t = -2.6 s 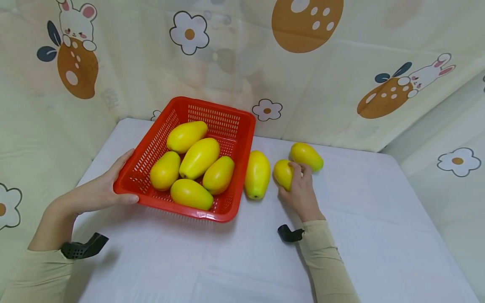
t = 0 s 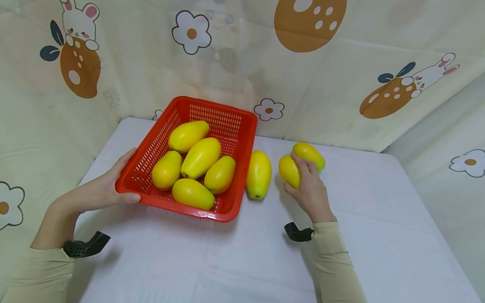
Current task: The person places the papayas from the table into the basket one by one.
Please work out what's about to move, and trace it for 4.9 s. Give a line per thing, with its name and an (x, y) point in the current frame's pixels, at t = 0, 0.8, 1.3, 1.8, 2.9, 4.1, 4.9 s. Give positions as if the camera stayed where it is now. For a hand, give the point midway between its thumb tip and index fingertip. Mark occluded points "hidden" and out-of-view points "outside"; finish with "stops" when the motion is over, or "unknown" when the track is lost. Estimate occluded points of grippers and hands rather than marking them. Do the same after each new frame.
yellow papaya: (289, 171) (287, 167) (287, 164) (281, 164) (247, 180) (225, 189) (218, 193)
right hand: (295, 168) (292, 164) (291, 160) (286, 164) (254, 181) (229, 194) (224, 197)

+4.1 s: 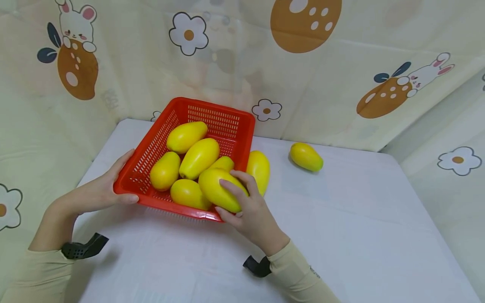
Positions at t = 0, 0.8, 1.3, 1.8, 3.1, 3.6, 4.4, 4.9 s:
yellow papaya: (223, 189) (216, 193) (209, 186) (206, 183) (208, 190) stops
yellow papaya: (306, 157) (306, 157) (306, 157) (306, 157) (306, 157) (304, 156) (303, 162) (309, 167)
right hand: (227, 194) (222, 197) (221, 202) (221, 204) (312, 155) (307, 153) (308, 160) (313, 164)

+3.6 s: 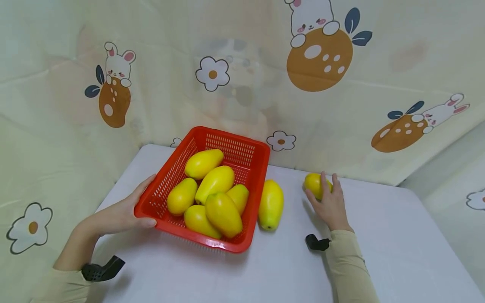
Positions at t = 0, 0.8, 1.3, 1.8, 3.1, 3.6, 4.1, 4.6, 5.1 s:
yellow papaya: (318, 186) (317, 192) (323, 196) (328, 197) (328, 190) (327, 196) (317, 202) (315, 203) (316, 206)
right hand: (321, 181) (322, 188) (327, 193) (333, 190) (332, 186) (329, 192) (319, 197) stops

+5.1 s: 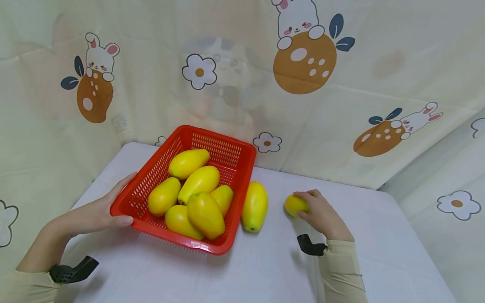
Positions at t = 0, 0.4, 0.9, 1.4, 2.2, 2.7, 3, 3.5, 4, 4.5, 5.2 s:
yellow papaya: (299, 206) (300, 200) (298, 191) (294, 186) (274, 185) (261, 189) (253, 191) (230, 203) (224, 201) (214, 195) (206, 193)
right hand: (302, 201) (304, 196) (302, 189) (300, 185) (281, 186) (267, 191) (259, 194) (240, 204) (231, 206) (229, 208) (235, 202)

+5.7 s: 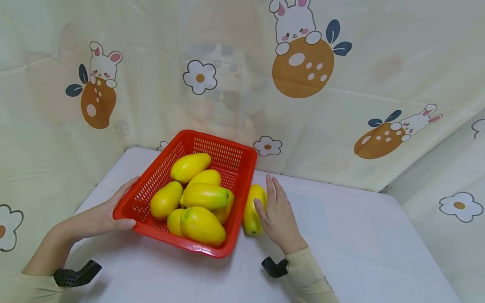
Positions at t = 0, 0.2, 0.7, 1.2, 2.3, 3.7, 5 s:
long yellow papaya: (255, 210) (255, 210) (253, 210) (252, 213) (254, 213) (268, 195) (280, 184)
right hand: (268, 186) (268, 189) (260, 195) (258, 198) (251, 207) (269, 189) (289, 183)

